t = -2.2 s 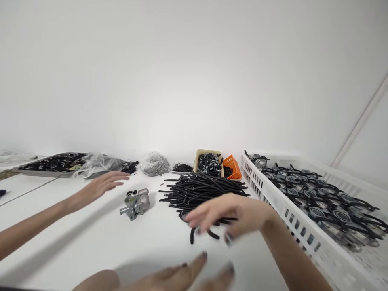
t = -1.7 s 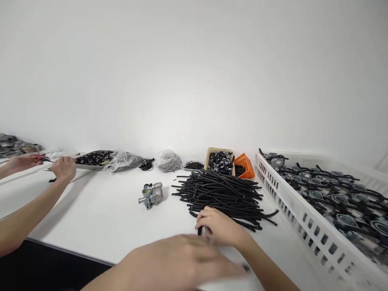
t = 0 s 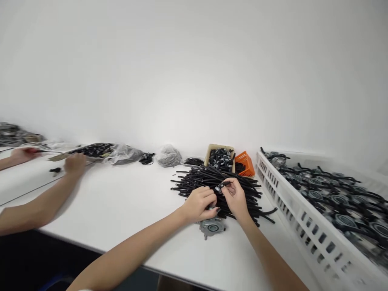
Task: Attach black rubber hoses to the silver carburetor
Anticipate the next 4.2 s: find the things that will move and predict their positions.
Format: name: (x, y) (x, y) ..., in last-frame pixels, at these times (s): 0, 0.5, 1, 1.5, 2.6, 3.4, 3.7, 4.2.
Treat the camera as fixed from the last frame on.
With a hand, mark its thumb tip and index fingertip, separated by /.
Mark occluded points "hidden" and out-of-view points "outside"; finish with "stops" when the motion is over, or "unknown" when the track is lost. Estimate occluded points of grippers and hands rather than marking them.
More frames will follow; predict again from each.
silver carburetor: (212, 224) (210, 217) (211, 217) stops
short black rubber elbow with silver cap: (222, 187) (219, 196) (219, 201) (219, 203) (220, 198) stops
left hand: (220, 210)/(213, 209) (209, 198)/(213, 204) (208, 195)/(207, 203) (208, 195)/(204, 205) (214, 216)/(215, 198) (213, 214)/(210, 207) stops
right hand: (222, 187)/(223, 185) (219, 196)/(219, 193) (219, 208)/(215, 201) (218, 209)/(212, 204) (221, 204)/(215, 198) (219, 203)/(213, 197) stops

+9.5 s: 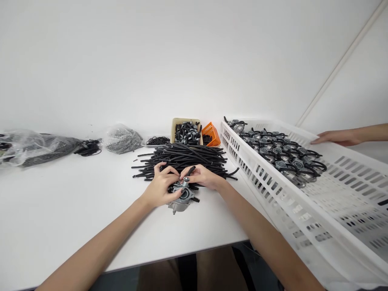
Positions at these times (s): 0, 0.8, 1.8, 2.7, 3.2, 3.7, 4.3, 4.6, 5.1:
left hand: (182, 187)/(180, 186) (183, 187)/(183, 186) (186, 189)/(185, 185) (189, 190)/(183, 188) (190, 192)/(182, 189) (190, 192)/(183, 188) (187, 189)/(181, 188) (185, 189)/(184, 187) (183, 188)/(184, 186)
right hand: (185, 182)/(181, 179) (185, 183)/(183, 178) (191, 184)/(186, 174) (187, 186)/(185, 178) (192, 182)/(189, 179) (190, 183)/(187, 176) (188, 182)/(185, 180) (191, 184)/(187, 180) (186, 184)/(181, 177)

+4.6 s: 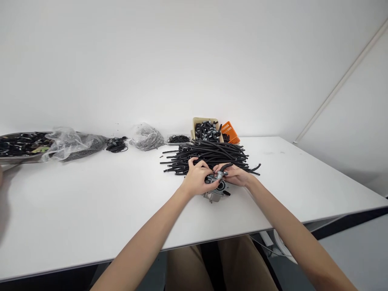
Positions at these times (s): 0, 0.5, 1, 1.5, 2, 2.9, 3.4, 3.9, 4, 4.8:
silver carburetor: (216, 189) (214, 188) (215, 188) (214, 188) (214, 188) (214, 187) (213, 188) (184, 156) (168, 153) (167, 153)
short black rubber elbow with silver cap: (223, 170) (222, 169) (221, 168) (221, 169) (220, 168) (217, 166) (217, 168) (169, 145) (150, 140) (155, 138)
left hand: (219, 180)/(215, 179) (217, 179)/(215, 178) (217, 179)/(214, 178) (217, 181)/(215, 178) (217, 179)/(213, 177) (217, 183)/(215, 172) (214, 183)/(214, 170) (169, 146)/(175, 146) (151, 144)/(167, 142) (145, 145)/(166, 140)
right hand: (225, 175)/(219, 172) (222, 175)/(213, 169) (222, 174)/(214, 172) (223, 177)/(215, 173) (221, 175)/(214, 173) (219, 167)/(217, 167) (222, 169)/(215, 166) (224, 157)/(222, 158) (222, 158)/(219, 160) (225, 136)/(225, 139)

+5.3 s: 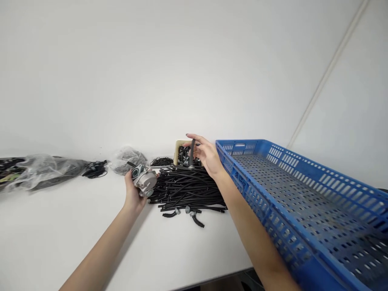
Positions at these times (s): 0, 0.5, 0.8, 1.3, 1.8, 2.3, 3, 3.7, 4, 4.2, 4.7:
silver carburetor: (144, 180) (149, 166) (169, 144) (164, 141) (164, 142) (160, 140) (161, 141) (162, 142) (162, 142) stops
short black rubber elbow with silver cap: (132, 166) (131, 148) (144, 122) (138, 119) (140, 120) (134, 116) (138, 117) (137, 116) (139, 116) stops
long black rubber hose: (193, 145) (223, 130) (229, 123) (226, 123) (228, 126) (229, 136) (225, 137) (216, 149) (218, 154) (219, 159) (214, 162)
left hand: (132, 170)/(147, 167) (139, 155)/(148, 153) (159, 132)/(161, 142) (157, 128)/(159, 141) (156, 129)/(158, 141) (151, 126)/(155, 134) (157, 130)/(155, 131) (156, 129)/(155, 132) (157, 130)/(154, 131) stops
right hand: (196, 144)/(188, 137) (220, 123)/(206, 128) (244, 118)/(225, 121) (246, 123)/(233, 124) (227, 124)/(221, 123) (219, 130)/(207, 123) (208, 137)/(199, 140) (182, 147)/(181, 149) (181, 150)/(180, 153) (180, 151)/(180, 155) (178, 153)/(181, 159)

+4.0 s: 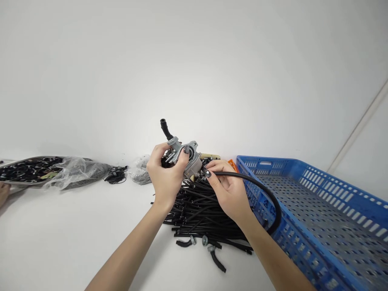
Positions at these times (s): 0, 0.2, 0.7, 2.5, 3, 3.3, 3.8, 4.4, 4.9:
silver carburetor: (187, 160) (187, 159) (186, 158) (187, 160) (192, 162) (189, 160) (199, 169) stops
short black rubber elbow with silver cap: (167, 131) (167, 131) (169, 131) (180, 136) (186, 139) (178, 132) (191, 139) (196, 140) (196, 139)
long black rubber hose: (258, 184) (260, 193) (254, 196) (240, 196) (242, 193) (247, 187) (236, 136) (241, 152) (204, 139)
left hand: (184, 147)/(180, 147) (183, 147)/(180, 147) (184, 149)/(179, 148) (194, 157)/(185, 150) (196, 158)/(188, 152) (189, 151)/(184, 147) (202, 158)/(195, 154) (207, 163)/(196, 155) (209, 165)/(192, 146)
right hand: (209, 172)/(207, 175) (207, 174)/(207, 178) (206, 177)/(208, 184) (210, 173)/(200, 161) (211, 172)/(200, 164) (207, 172)/(199, 182) (205, 172)/(216, 153) (206, 175)/(224, 164) (204, 174)/(207, 152)

